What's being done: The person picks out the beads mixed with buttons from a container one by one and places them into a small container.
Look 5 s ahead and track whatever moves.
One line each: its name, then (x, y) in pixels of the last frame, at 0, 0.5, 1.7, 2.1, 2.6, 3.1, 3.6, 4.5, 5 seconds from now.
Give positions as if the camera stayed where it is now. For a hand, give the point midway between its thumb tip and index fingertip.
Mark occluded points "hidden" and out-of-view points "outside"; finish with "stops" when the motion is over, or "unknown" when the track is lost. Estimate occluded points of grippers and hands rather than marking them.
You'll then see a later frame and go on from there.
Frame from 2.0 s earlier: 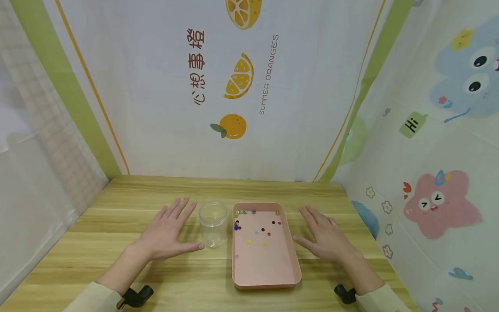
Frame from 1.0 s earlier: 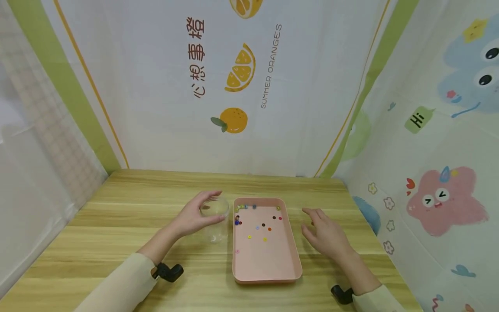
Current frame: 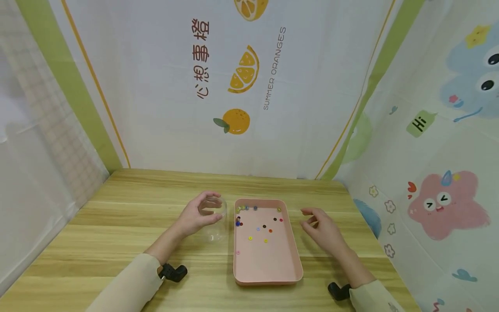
right hand: (298, 217) (291, 207) (262, 203) (252, 202) (240, 209) (236, 219) (235, 225) stops

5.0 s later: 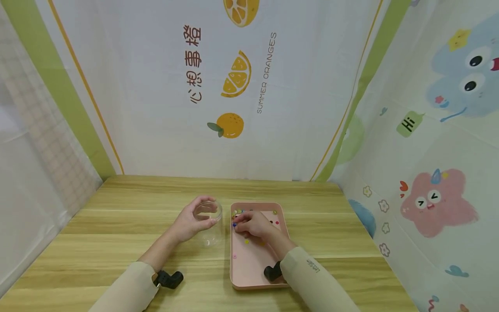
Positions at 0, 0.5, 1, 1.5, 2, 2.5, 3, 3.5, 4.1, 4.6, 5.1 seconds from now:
dark blue bead: (234, 224) (236, 223) (239, 217) (243, 209) (244, 203) (242, 200) (240, 198) (237, 196) (229, 194) (222, 192) (214, 195)
right hand: (230, 228) (230, 224) (234, 220) (239, 212) (239, 205) (238, 203) (235, 201) (233, 198) (224, 197) (217, 195) (208, 198)

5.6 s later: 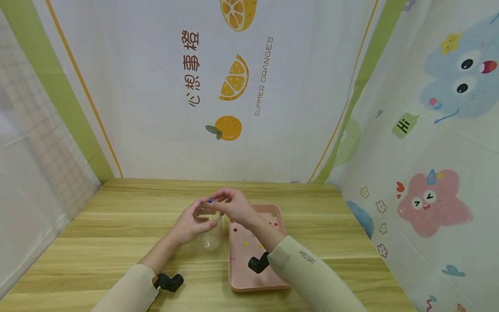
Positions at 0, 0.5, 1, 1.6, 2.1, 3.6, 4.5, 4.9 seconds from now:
dark blue bead: (211, 200) (204, 220) (198, 240) stops
right hand: (206, 204) (205, 203) (214, 196) (230, 197) (243, 196) (256, 198) (238, 201) (234, 205)

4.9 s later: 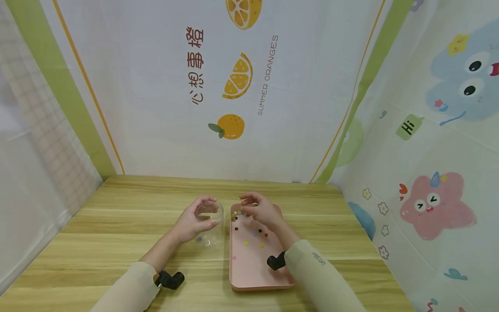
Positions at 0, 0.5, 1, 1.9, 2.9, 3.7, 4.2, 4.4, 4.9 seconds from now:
right hand: (235, 204) (231, 213) (230, 218) (230, 222) (229, 225) (229, 222) (231, 219) (231, 218) (234, 212)

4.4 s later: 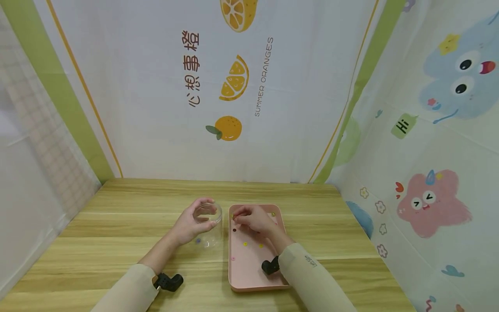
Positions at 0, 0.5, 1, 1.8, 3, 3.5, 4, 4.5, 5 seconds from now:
translucent amber bead: (234, 218) (237, 215) (241, 210) (242, 202) (236, 193) (230, 192) (220, 196) (214, 202) (208, 222)
right hand: (230, 219) (233, 214) (236, 210) (239, 202) (232, 194) (226, 193) (217, 198) (211, 202) (212, 199)

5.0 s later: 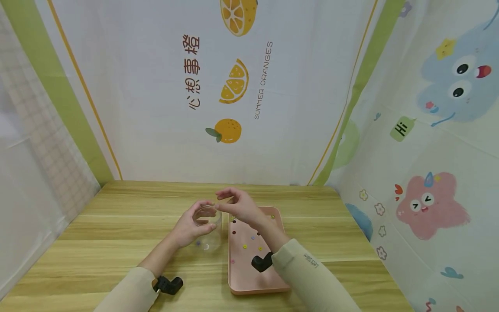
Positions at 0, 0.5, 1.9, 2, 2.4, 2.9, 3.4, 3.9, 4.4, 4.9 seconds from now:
translucent amber bead: (208, 224) (200, 246) stops
translucent yellow bead: hidden hidden (273, 217) (273, 217) (273, 217) (270, 214) (261, 215) (252, 216) stops
right hand: (212, 201) (223, 200) (259, 200) (261, 201) (266, 204) (264, 211) (258, 216) (257, 212) (257, 209) (255, 200)

